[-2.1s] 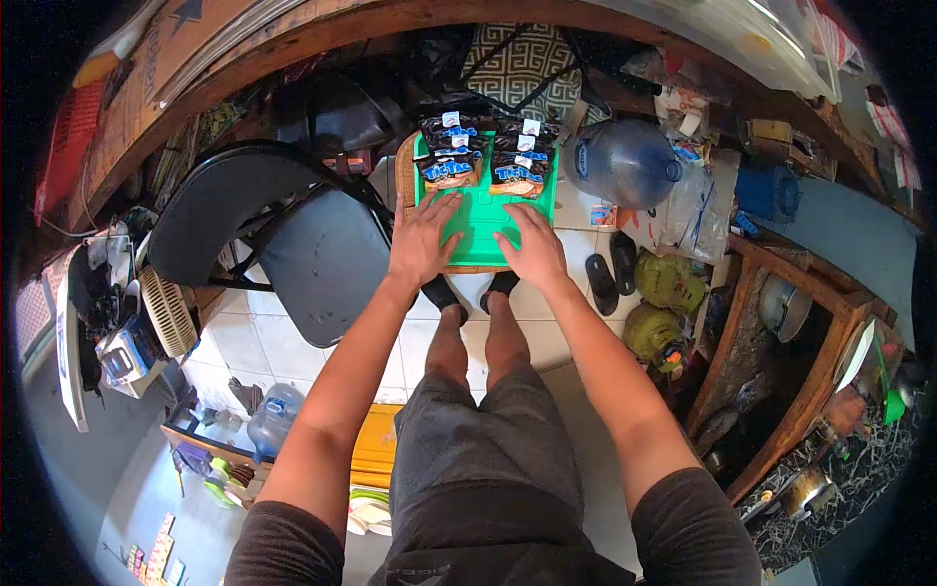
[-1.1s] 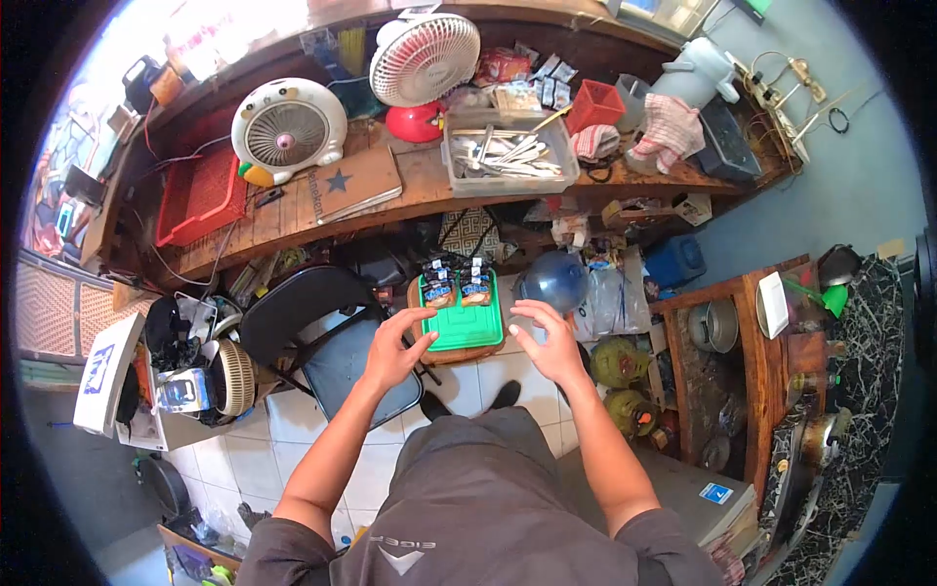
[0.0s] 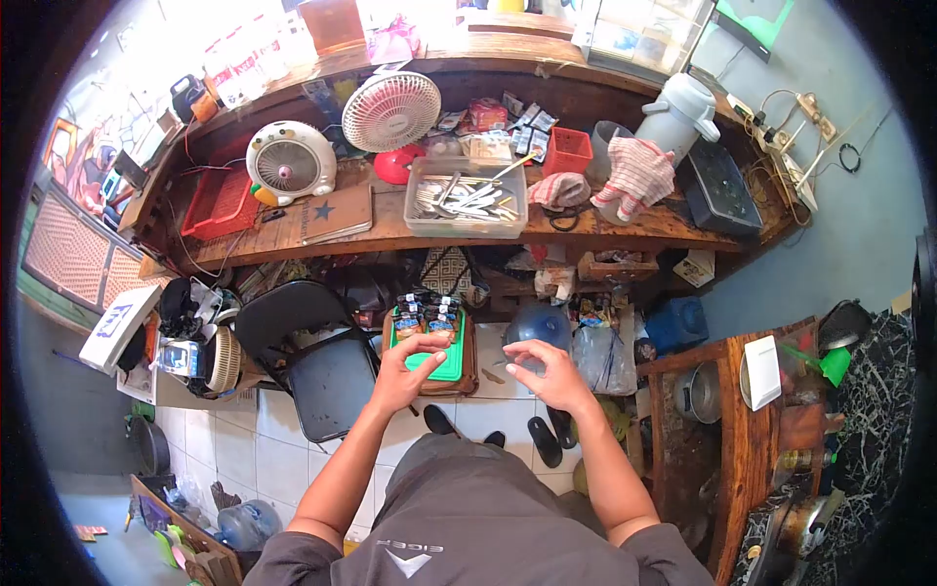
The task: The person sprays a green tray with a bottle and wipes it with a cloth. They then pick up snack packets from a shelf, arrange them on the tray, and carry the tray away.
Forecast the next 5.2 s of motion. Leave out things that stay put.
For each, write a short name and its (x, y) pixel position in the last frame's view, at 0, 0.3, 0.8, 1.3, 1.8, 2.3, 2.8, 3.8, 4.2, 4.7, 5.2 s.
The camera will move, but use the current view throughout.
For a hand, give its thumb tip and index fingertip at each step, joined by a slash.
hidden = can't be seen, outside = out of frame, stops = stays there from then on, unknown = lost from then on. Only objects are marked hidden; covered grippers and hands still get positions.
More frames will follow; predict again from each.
black and orange TicTac snack packet: hidden hidden hidden (449, 120) (449, 120) (449, 120) (464, 106) (473, 156) (459, 172) (396, 229) (396, 291)
black and orange TicTac snack packet: hidden hidden hidden (531, 135) (531, 135) (527, 141) (528, 148) (528, 131) (515, 150) (455, 214) (442, 316)
left hand: (443, 355)/(445, 342) (409, 325)/(412, 312) (382, 294)/(385, 280) (445, 186)/(443, 172) (468, 133)/(464, 121) (456, 139)/(445, 140) (469, 124)/(464, 113) (455, 139)/(458, 140) (462, 163)/(450, 156) (397, 225)/(393, 214) (392, 297)/(392, 279)
right hand: (513, 367)/(512, 348) (468, 342)/(467, 323) (449, 309)/(449, 296) (527, 163)/(530, 155) (536, 133)/(540, 129) (544, 140)/(542, 138) (532, 147)/(531, 137) (539, 141)/(542, 135) (520, 159)/(528, 149) (458, 225)/(464, 207) (456, 315)/(446, 294)

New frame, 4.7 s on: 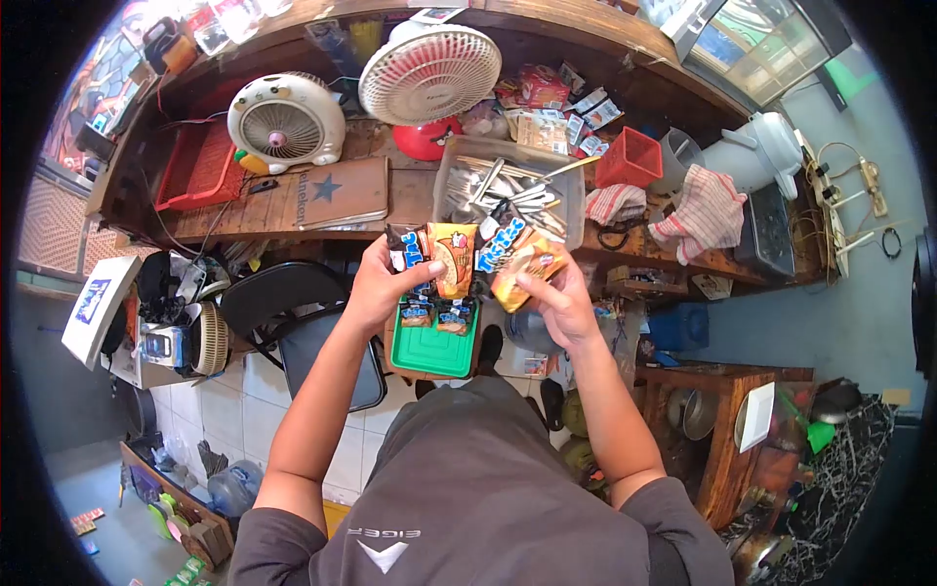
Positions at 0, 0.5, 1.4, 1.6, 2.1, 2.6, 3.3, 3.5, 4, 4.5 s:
black and orange TicTac snack packet: (433, 259) (432, 350) (539, 426) (509, 430) (410, 395) (383, 359) (416, 325) stops
black and orange TicTac snack packet: (520, 261) (489, 377) (599, 418) (580, 417) (497, 401) (455, 363) (455, 337) (455, 333) stops
left hand: (439, 266)/(431, 240) (433, 369)/(429, 337) (549, 438)/(543, 419) (522, 442)/(512, 425) (419, 412)/(411, 394) (379, 367)/(382, 353) (408, 329)/(415, 318) (411, 322)/(418, 311) (415, 353)/(416, 337) (415, 348)/(418, 333)
right hand: (522, 277)/(529, 245) (503, 384)/(492, 351) (601, 419)/(604, 401) (582, 418)/(585, 399) (491, 408)/(494, 391) (448, 367)/(455, 357) (454, 338)/(456, 329) (455, 336)/(459, 326) (456, 335)/(463, 323) (441, 361)/(442, 338)

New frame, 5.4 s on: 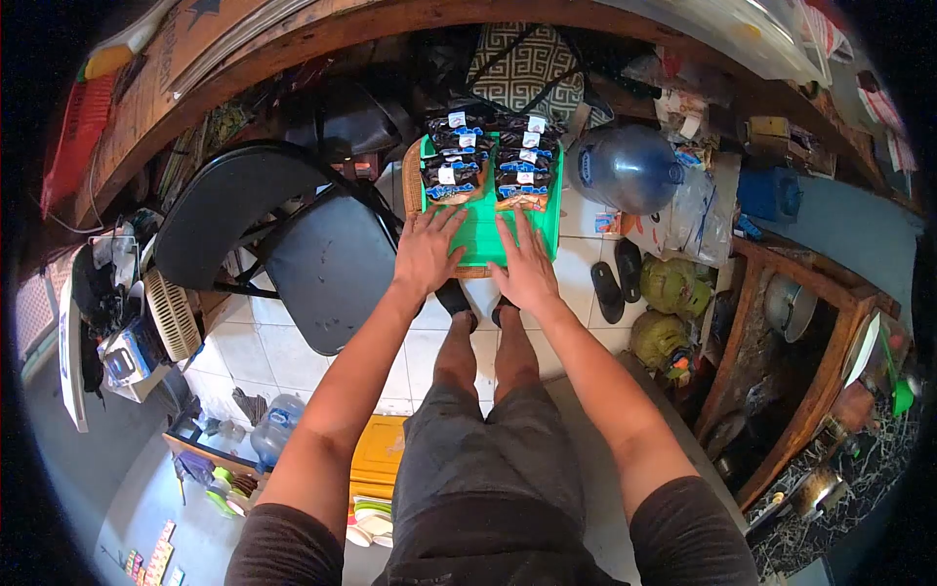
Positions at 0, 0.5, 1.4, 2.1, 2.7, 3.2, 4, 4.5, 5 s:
left hand: (461, 247)/(461, 211) (441, 344)/(442, 301) (720, 468)/(736, 439) (730, 460)/(736, 435) unknown
right hand: (493, 261)/(500, 214) (529, 351)/(536, 310) (774, 433)/(794, 403) (895, 378)/(915, 329) unknown

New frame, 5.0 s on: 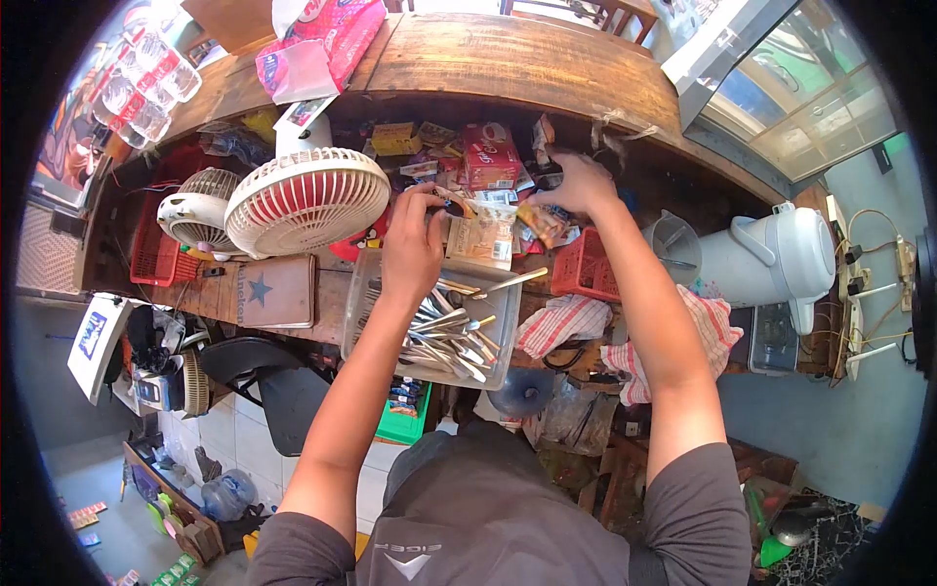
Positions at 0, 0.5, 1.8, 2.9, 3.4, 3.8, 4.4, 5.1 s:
bunch of black and orange TicTac snack packets: (448, 202) (455, 230) (428, 255) (469, 300) (419, 380) (322, 438) (314, 458) (334, 491)
black and orange TicTac snack packet: (543, 144) (530, 173) (528, 210) (461, 221) (417, 288) (381, 411) (446, 520) (532, 530)
left hand: (438, 213)/(436, 202) (439, 236)/(434, 224) (424, 272)/(417, 258) (458, 290)/(449, 275) (404, 344)/(416, 318) (293, 410)/(315, 394) (280, 442)/(296, 416) (297, 485)/(313, 473)
right hand: (535, 201)/(555, 155) (548, 230)/(533, 176) (541, 235)/(527, 171) (503, 293)/(487, 215) (453, 333)/(455, 273) (440, 427)/(437, 408) (490, 515)/(488, 514) (546, 523)/(560, 490)

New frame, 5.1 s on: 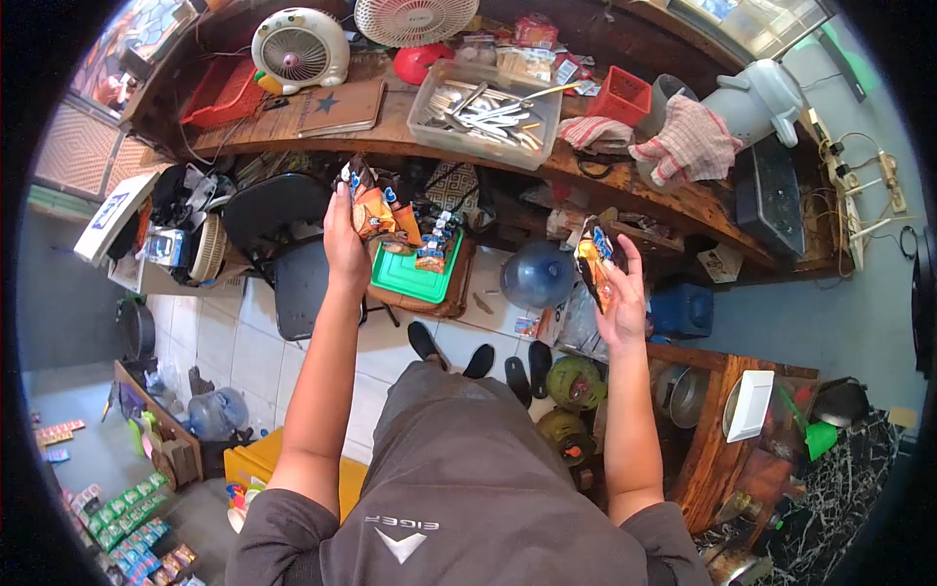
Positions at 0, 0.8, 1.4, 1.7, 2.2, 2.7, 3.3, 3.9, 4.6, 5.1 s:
bunch of black and orange TicTac snack packets: (376, 208) (301, 253) (319, 266) (354, 291) (365, 291) (343, 297) (350, 286) (394, 258) stops
black and orange TicTac snack packet: (596, 264) (509, 275) (375, 292) (364, 298) (372, 299) (347, 304) (371, 295) (425, 268) (436, 272) (435, 274)
left hand: (340, 187)/(363, 179) (257, 236)/(275, 223) (285, 241)/(295, 241) (330, 274)/(334, 263) (363, 278)/(352, 263) (336, 293)/(336, 272) (339, 297)/(351, 271) (386, 264)/(391, 243) (385, 264)/(388, 245) (390, 288)/(392, 270)
right hand: (607, 267)/(616, 234) (504, 277)/(514, 246) (364, 281)/(367, 257) (344, 308)/(363, 290) (370, 304)/(377, 289) (345, 304)/(358, 293) (352, 294)/(366, 272) (425, 269)/(427, 259) (439, 272)/(446, 264) (435, 274)/(448, 264)

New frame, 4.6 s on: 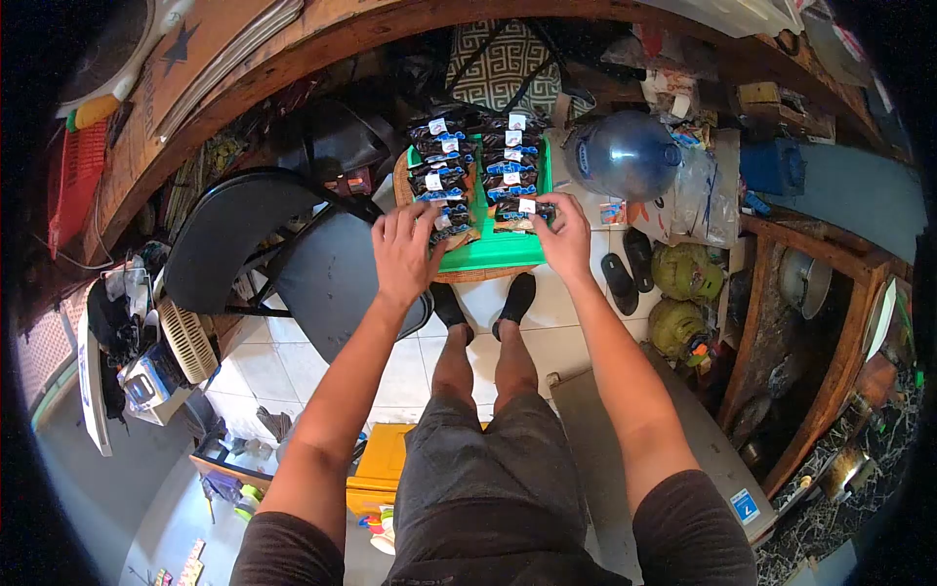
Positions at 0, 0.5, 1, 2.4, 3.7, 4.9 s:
green plastic tray: (480, 207) (480, 207) (480, 207) (482, 214) (522, 477) (812, 304)
left hand: (442, 242)/(436, 212) (465, 272)/(453, 242) (463, 278)/(454, 241) (432, 283)/(425, 268) (152, 439)/(229, 398) (521, 535)/(519, 431)
right hand: (535, 219)/(542, 203) (525, 220)/(541, 198) (510, 254)/(515, 233) (534, 266)/(542, 260) (683, 550)/(698, 509) (873, 443)/(843, 397)

